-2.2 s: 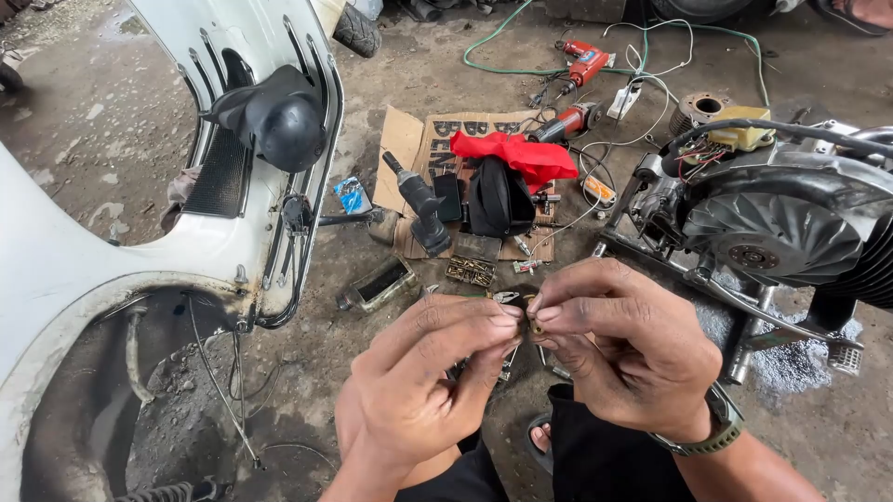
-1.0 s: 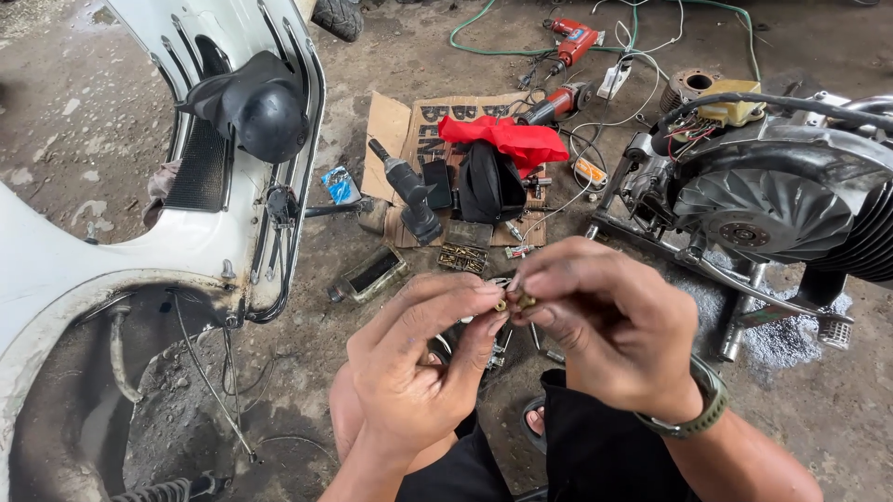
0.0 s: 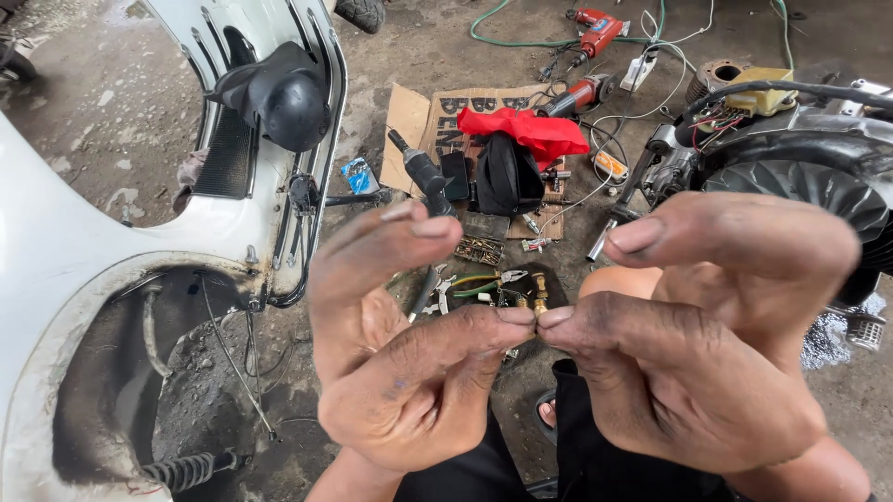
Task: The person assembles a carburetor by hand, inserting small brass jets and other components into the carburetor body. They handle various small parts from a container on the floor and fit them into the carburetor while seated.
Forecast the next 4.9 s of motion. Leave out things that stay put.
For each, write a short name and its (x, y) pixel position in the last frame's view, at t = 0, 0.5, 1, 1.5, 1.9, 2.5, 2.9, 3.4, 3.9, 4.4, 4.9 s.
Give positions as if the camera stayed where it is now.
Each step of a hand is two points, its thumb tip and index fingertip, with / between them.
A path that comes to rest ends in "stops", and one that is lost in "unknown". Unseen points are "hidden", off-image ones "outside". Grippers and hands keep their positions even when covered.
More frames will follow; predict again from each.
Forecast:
small brass jet: (526, 307) (544, 302) hidden hidden hidden outside outside outside (324, 227) (431, 257) (477, 270)
small brass jet: (540, 310) (559, 300) (447, 360) outside outside outside outside outside hidden hidden hidden
right hand: (580, 310)/(565, 318) (611, 303)/(583, 285) (570, 278)/(523, 327) outside outside outside outside outside (556, 184)/(544, 189) (552, 291)/(548, 288) (549, 283)/(542, 281)

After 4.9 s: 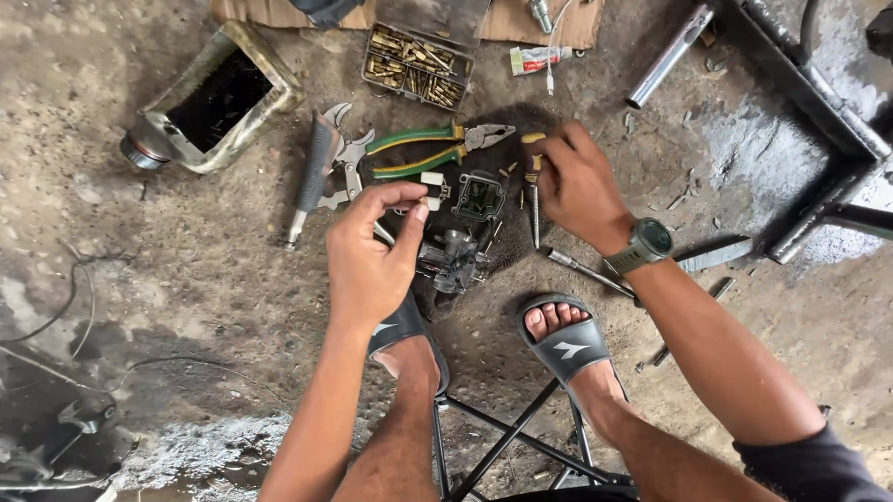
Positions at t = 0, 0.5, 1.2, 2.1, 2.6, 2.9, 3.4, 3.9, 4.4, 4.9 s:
small brass jet: (420, 204) (458, 221) (462, 224) (460, 224) (483, 194) hidden hidden hidden hidden hidden
small brass jet: (512, 166) (512, 166) (512, 166) (522, 171) (529, 175) (554, 236) (565, 386) hidden hidden hidden
left hand: (419, 206)/(423, 194) (453, 221)/(456, 206) (457, 226)/(460, 212) (455, 225)/(455, 206) (479, 200)/(485, 183) (527, 232)/(534, 230) (524, 405)/(544, 388) unknown
right hand: (543, 163)/(530, 158) (546, 193)/(540, 170) (525, 179)/(516, 166) (519, 177)/(520, 176) (537, 187)/(537, 179) (557, 231)/(556, 230) (599, 377)/(576, 351) unknown

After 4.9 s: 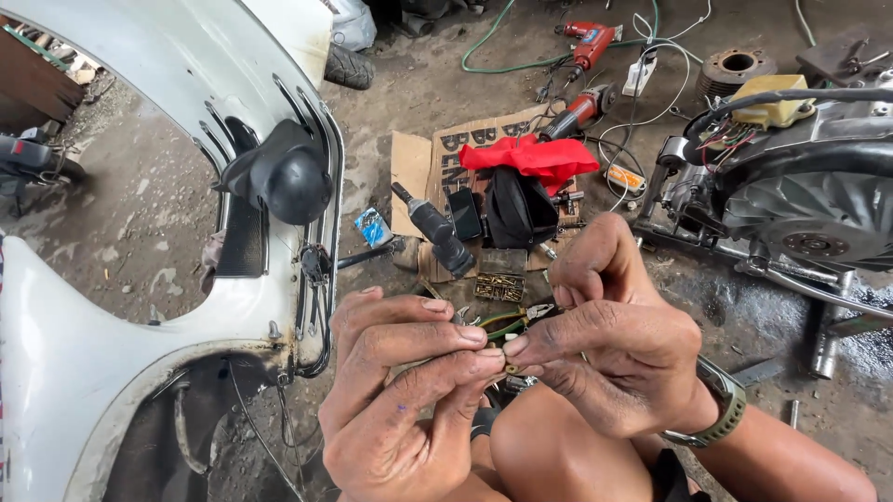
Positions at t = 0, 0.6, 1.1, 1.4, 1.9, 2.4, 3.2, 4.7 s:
small brass jet: hidden (439, 257) (489, 281) hidden hidden hidden hidden hidden
small brass jet: (512, 367) (529, 256) (551, 291) (548, 281) (561, 272) (552, 287) (559, 284) (544, 288)
left hand: (483, 371)/(492, 362) (433, 258)/(433, 253) (489, 284)/(487, 281) (504, 275)/(502, 275) (513, 275)/(505, 277) (548, 305)/(542, 290) (496, 277)/(497, 275) (526, 272)/(529, 271)
right hand: (526, 365)/(514, 348) (531, 259)/(535, 259) (553, 292)/(555, 291) (551, 283)/(551, 282) (564, 275)/(565, 273) (555, 290)/(552, 287) (566, 287)/(569, 276) (548, 295)/(558, 292)

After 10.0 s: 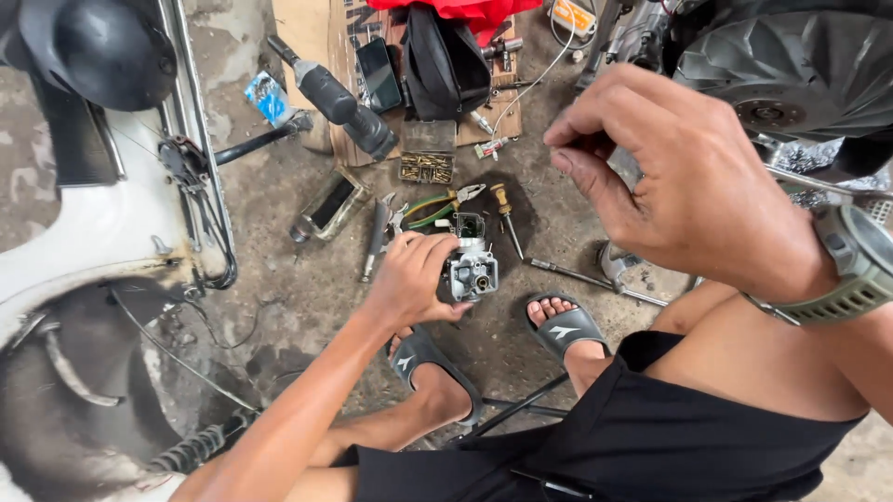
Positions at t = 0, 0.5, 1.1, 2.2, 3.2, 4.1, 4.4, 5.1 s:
small brass jet: hidden (495, 183) (391, 232) (402, 206) (410, 218) (391, 297) (401, 302) (405, 281)
silver carburetor body: (469, 273) (306, 497) outside (253, 171) (256, 192) (291, 220) (282, 239) (258, 233)
left hand: (476, 305)/(456, 244) (420, 392)/(346, 275) (343, 349)/(253, 239) (390, 256)/(333, 168) (392, 263)/(343, 180) (404, 330)/(340, 231) (391, 340)/(335, 243) (374, 329)/(332, 243)
right hand: (563, 149)/(558, 140) (513, 195)/(496, 181) (404, 248)/(396, 222) (419, 212)/(408, 202) (421, 225)/(415, 210) (401, 324)/(401, 298) (408, 324)/(418, 298) (411, 304)/(419, 277)

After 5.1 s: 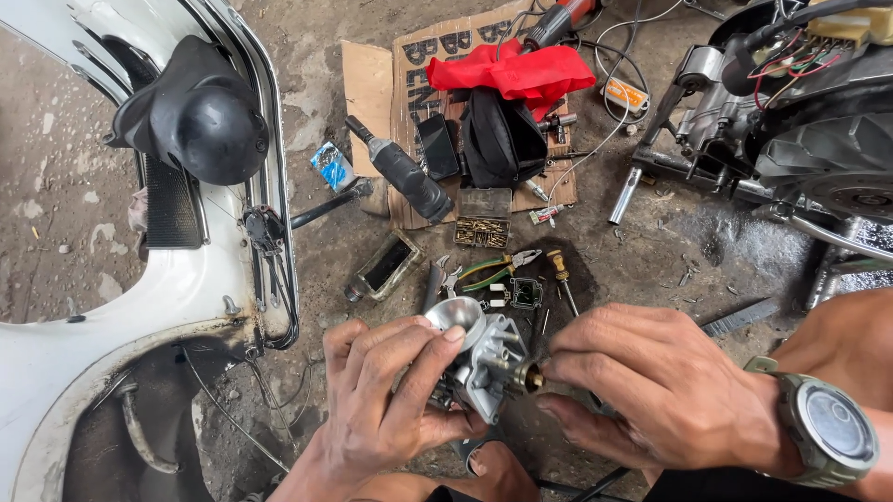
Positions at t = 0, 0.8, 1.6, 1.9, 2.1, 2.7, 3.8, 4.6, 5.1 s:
small brass jet: (536, 378) (531, 347) (531, 344) (532, 341) (534, 341) (532, 341) (538, 346) (505, 283) hidden
silver carburetor body: (474, 360) (475, 341) (481, 341) (482, 339) (482, 340) (481, 341) (483, 344) (461, 293) (479, 297)
left hand: (495, 424)/(452, 332) (496, 385)/(460, 305) (501, 381)/(469, 304) (500, 381)/(468, 303) (500, 382)/(469, 303) (500, 380)/(470, 303) (503, 391)/(473, 305) (491, 343)/(441, 254) (494, 321)/(469, 275)
right hand: (544, 404)/(551, 374) (544, 354)/(540, 338) (536, 349)/(548, 338) (544, 347)/(548, 337) (540, 348)/(560, 346) (539, 349)/(544, 338) (542, 352)/(546, 337) (522, 293)/(531, 289) (513, 289)/(516, 290)

